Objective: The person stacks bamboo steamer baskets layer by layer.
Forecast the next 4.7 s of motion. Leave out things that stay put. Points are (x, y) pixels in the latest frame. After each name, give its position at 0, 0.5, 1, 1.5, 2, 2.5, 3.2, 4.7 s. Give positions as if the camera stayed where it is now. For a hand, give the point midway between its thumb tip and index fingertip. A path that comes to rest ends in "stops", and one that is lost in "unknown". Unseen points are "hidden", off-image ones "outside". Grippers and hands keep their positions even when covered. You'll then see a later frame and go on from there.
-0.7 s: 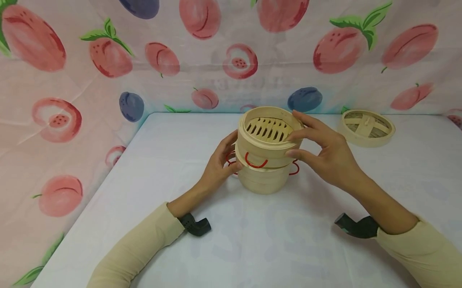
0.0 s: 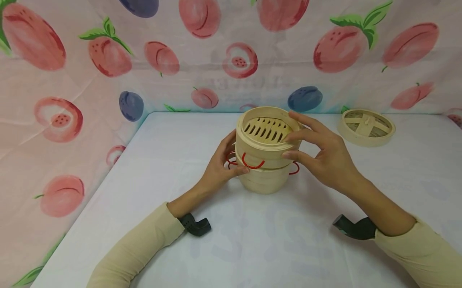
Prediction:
right hand: (285, 151) (286, 147) (286, 110) (284, 113) (285, 115) (287, 117) (288, 119) (284, 124)

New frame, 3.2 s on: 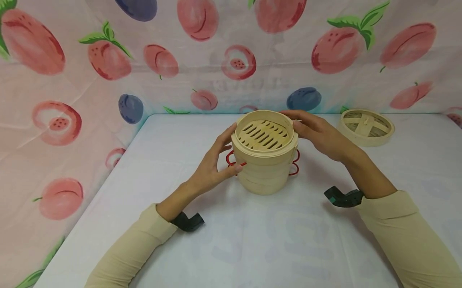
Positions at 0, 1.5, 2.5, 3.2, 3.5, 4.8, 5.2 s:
left hand: (240, 144) (242, 147) (232, 136) (236, 135) stops
right hand: (287, 120) (282, 125) (293, 126) (297, 120) (294, 125) (294, 139) (295, 140)

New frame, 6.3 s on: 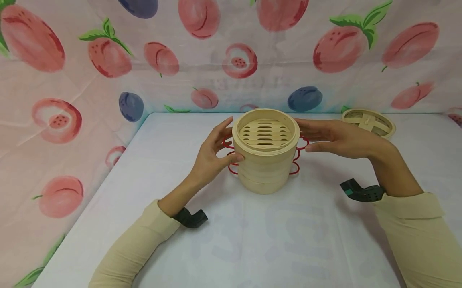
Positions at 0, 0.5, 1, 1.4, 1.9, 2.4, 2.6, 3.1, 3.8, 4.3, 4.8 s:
woven bamboo steamer lid: (369, 123) (369, 123) (369, 123) (369, 123) (369, 123) (369, 123) (369, 123) (366, 128) (366, 129) (369, 127) (375, 116)
right hand: (298, 135) (297, 136) (296, 137) (317, 122) (383, 111) (381, 128) (382, 131) (380, 138) (378, 141) (381, 137) (387, 127)

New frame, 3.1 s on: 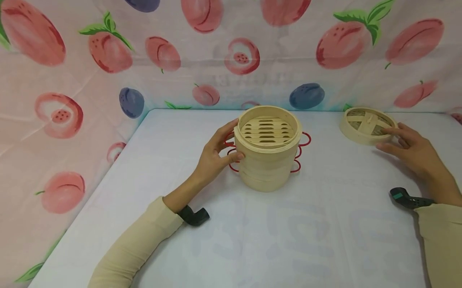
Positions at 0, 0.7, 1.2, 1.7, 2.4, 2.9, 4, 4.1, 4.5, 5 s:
woven bamboo steamer lid: (369, 126) (369, 127) (372, 124) (379, 113) (374, 102) (369, 92) (348, 87) (344, 87) (330, 91) (314, 95)
right hand: (382, 136) (380, 139) (383, 136) (389, 125) (387, 115) (386, 105) (368, 101) (365, 102) (352, 108) (335, 113)

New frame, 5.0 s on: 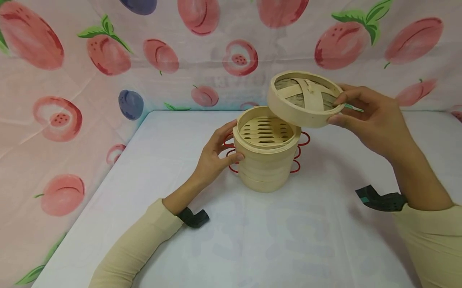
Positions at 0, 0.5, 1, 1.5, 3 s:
woven bamboo steamer lid: (306, 98) (291, 108) (281, 115) (273, 121) hidden
right hand: (333, 114) (319, 122) (309, 128) (302, 132) unknown

